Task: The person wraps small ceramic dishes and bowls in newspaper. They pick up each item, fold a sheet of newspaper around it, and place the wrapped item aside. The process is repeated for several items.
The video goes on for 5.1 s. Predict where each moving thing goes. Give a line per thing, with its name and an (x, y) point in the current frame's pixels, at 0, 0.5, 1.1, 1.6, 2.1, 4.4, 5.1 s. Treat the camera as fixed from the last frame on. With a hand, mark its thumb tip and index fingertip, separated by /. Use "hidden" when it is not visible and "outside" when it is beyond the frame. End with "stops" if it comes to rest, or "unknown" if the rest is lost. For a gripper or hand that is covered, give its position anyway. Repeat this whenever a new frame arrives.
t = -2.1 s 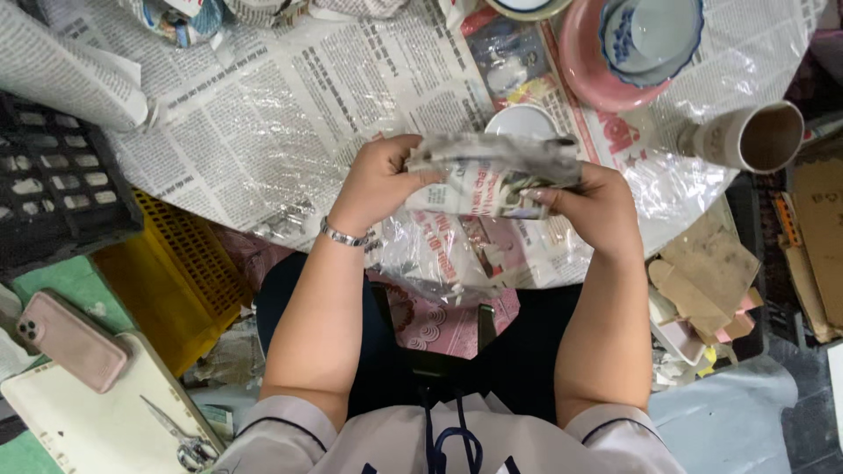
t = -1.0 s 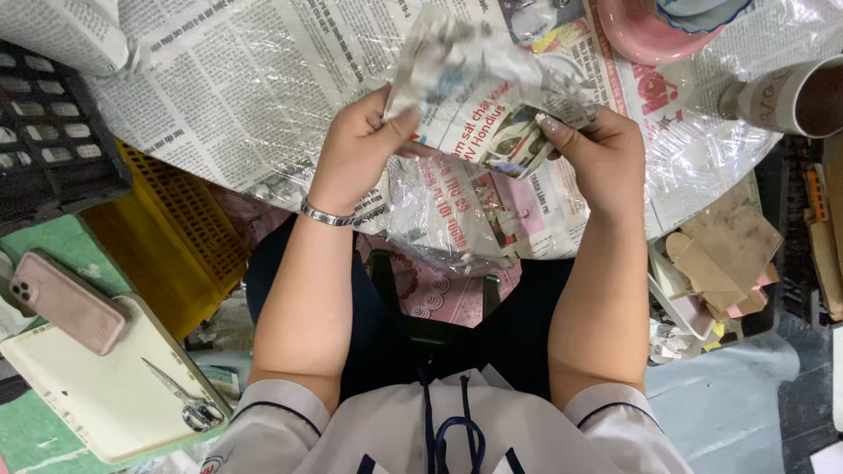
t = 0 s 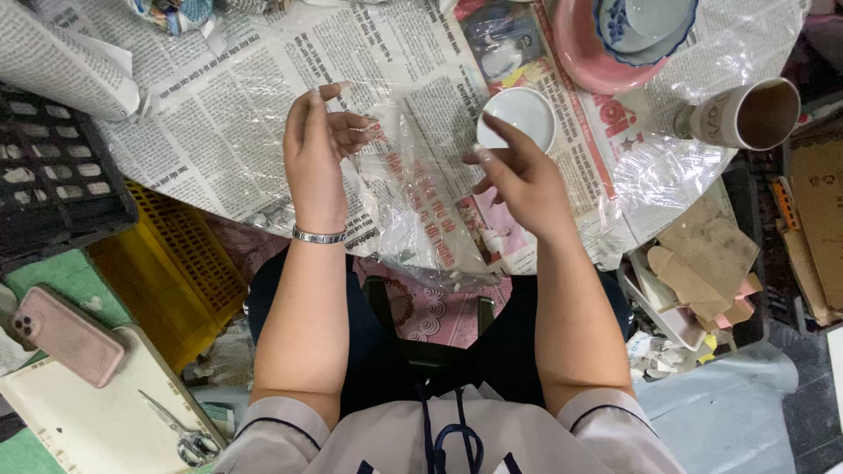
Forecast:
clear plastic bag: (411, 198) (431, 209) (446, 249) stops
small torn newspaper sheet: hidden hidden outside outside outside (564, 325) (542, 396)
left hand: (314, 97)/(340, 90) (415, 135)/(412, 117) (448, 179)/(440, 134) (435, 174)/(421, 126) (431, 157)/(413, 111) (457, 346)/(447, 324) (545, 446)/(551, 448)
right hand: (485, 158)/(490, 118) (473, 160)/(477, 132) (385, 7)/outside outside (443, 23)/outside (605, 384)/(593, 361) (547, 461)/(550, 465)

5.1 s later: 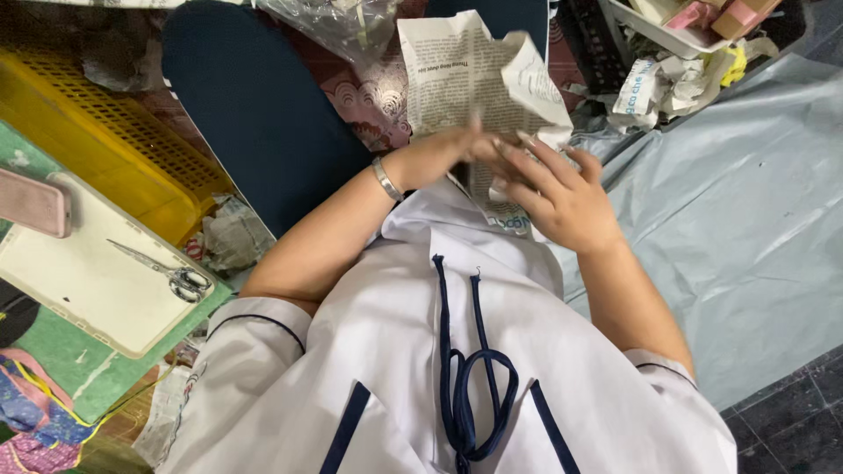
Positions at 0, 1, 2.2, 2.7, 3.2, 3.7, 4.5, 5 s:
small torn newspaper sheet: (477, 92) (486, 123) (490, 112) (493, 93) (503, 89) (517, 74) (500, 88) (480, 100)
left hand: (476, 129)/(515, 164) (425, 198)/(452, 164) (420, 129)/(416, 112) (472, 130)/(466, 76) (511, 153)/(514, 90) (500, 173)/(508, 116) (502, 174)/(524, 124) (496, 172)/(506, 128)
right hand: (522, 191)/(518, 185) (562, 182)/(545, 157) (571, 89)/(565, 88) (567, 79)/(570, 90) (591, 108)/(577, 94) (574, 101)/(588, 73) (550, 102)/(590, 70) (527, 117)/(523, 89)

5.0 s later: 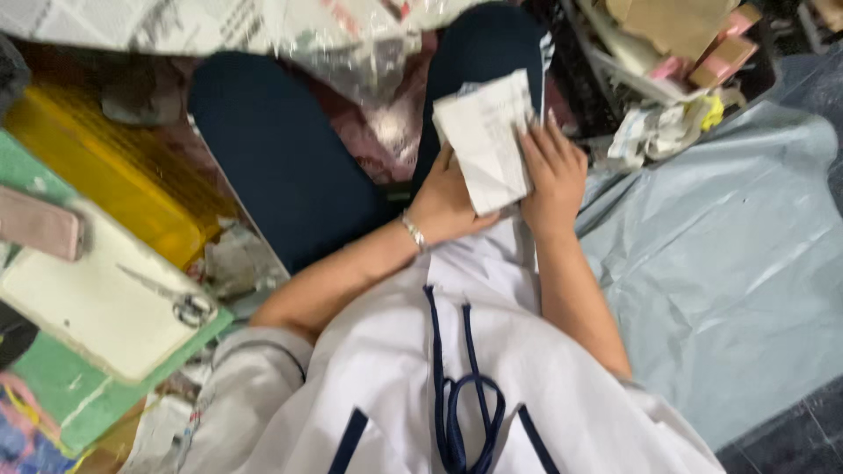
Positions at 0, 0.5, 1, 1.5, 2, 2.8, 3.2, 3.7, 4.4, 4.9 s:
small torn newspaper sheet: (487, 138) (487, 129) (483, 119) (502, 138) (494, 137) (491, 135) (471, 159) (429, 130) outside outside
left hand: (499, 207)/(511, 166) (465, 165)/(427, 107) (464, 140)/(437, 90) (470, 159)/(471, 144) (464, 160)/(466, 140) (477, 172)/(484, 166) (473, 199)/(477, 162) (427, 129)/(427, 114) outside outside
right hand: (531, 157)/(529, 131) (526, 156)/(501, 126) (537, 141)/(545, 93) (568, 191)/(573, 90) (516, 157)/(511, 139) (525, 147)/(530, 129) (501, 174)/(484, 158) (511, 172)/(501, 131) outside outside

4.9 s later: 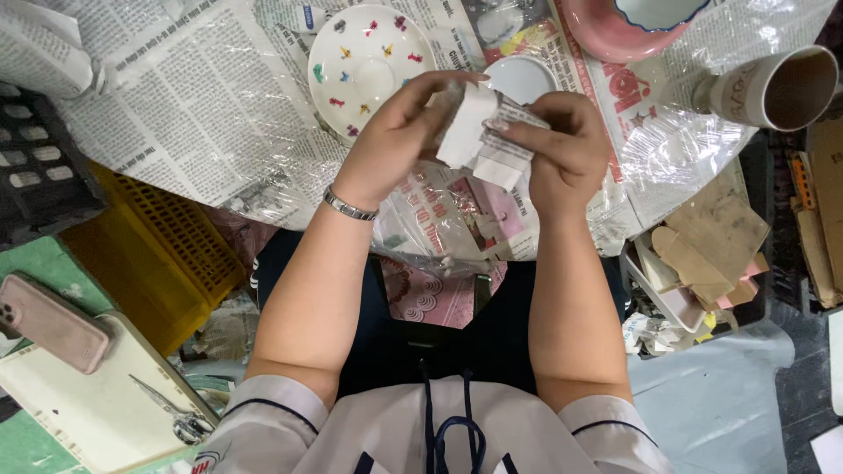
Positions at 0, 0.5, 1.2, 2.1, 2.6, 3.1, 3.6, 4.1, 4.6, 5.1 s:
small torn newspaper sheet: (485, 132) (482, 126) (454, 175) (416, 106) hidden hidden hidden hidden hidden hidden
crumpled newspaper wrapping with blue lettering: hidden hidden hidden hidden hidden outside (520, 79) (508, 123) (505, 96) (507, 98)
left hand: (442, 108)/(466, 87) (452, 119)/(455, 88) (457, 137)/(444, 141) (426, 103)/(420, 86) (443, 150)/(421, 94) (410, 90)/(356, 24) (492, 105)/(472, 54) (462, 113)/(463, 81) (466, 118)/(457, 68) (470, 125)/(462, 59)
right hand: (524, 135)/(508, 130) (516, 168)/(521, 108) (480, 192)/(484, 181) (462, 171)/(470, 133) (458, 94)/(465, 55) outside (498, 128)/(590, 67) (557, 125)/(551, 91) (591, 126)/(640, 85) (525, 115)/(534, 70)

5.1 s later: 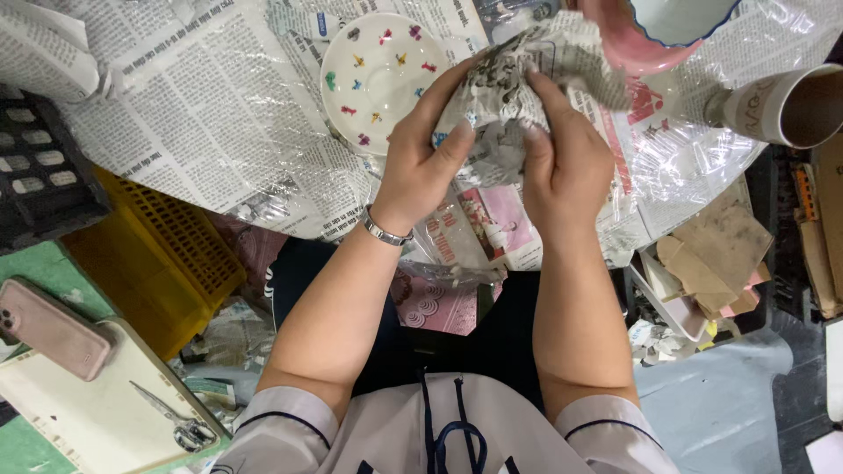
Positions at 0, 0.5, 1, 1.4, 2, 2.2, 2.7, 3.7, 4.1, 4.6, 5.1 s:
crumpled newspaper wrapping with blue lettering: (514, 103) (506, 117) (510, 110) (509, 103) (475, 103) (487, 104) (547, 108) (559, 99) (511, 104) (491, 119) (493, 123)
left hand: (476, 131)/(469, 60) (470, 104)/(475, 63) (470, 93)/(468, 50) (470, 99)/(463, 58) (422, 92)/(430, 59) (427, 92)/(444, 62) (533, 219)/(470, 83) (440, 95)/(415, 40) (447, 122)/(456, 55) (473, 119)/(453, 71) (458, 113)/(441, 106)
right hand: (531, 120)/(543, 75) (524, 126)/(554, 70) (505, 131)/(561, 67) (560, 103)/(562, 64) (482, 165)/(556, 62) (464, 179)/(554, 63) (538, 170)/(553, 87) (614, 152)/(613, 64) (570, 155)/(579, 74) (504, 171)/(514, 80) (519, 147)/(512, 81)

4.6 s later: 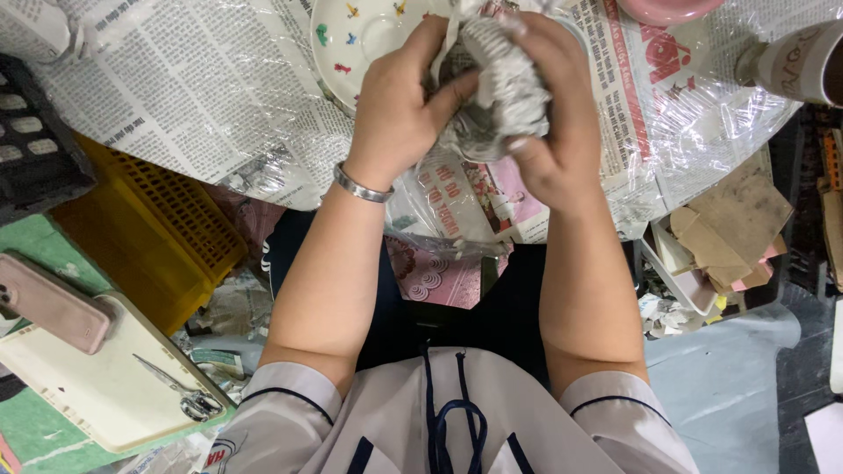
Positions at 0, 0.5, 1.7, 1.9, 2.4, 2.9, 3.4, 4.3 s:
crumpled newspaper wrapping with blue lettering: (494, 82) (496, 86) (507, 79) (502, 86) (493, 56) (511, 58) (534, 64) (562, 135)
left hand: (474, 83)/(452, 27) (459, 76)/(439, 69) (443, 45)/(438, 50) (391, 14)/(405, 26) (492, 88)/(475, 41) (489, 94)/(489, 71) (492, 96)/(476, 31) (415, 41)/outside
right hand: (507, 139)/(521, 35) (525, 111)/(518, 36) (614, 44)/outside (642, 43)/outside (578, 67)/(598, 7) (601, 55)/(584, 22) (635, 37)/(593, 4) (760, 120)/(634, 94)

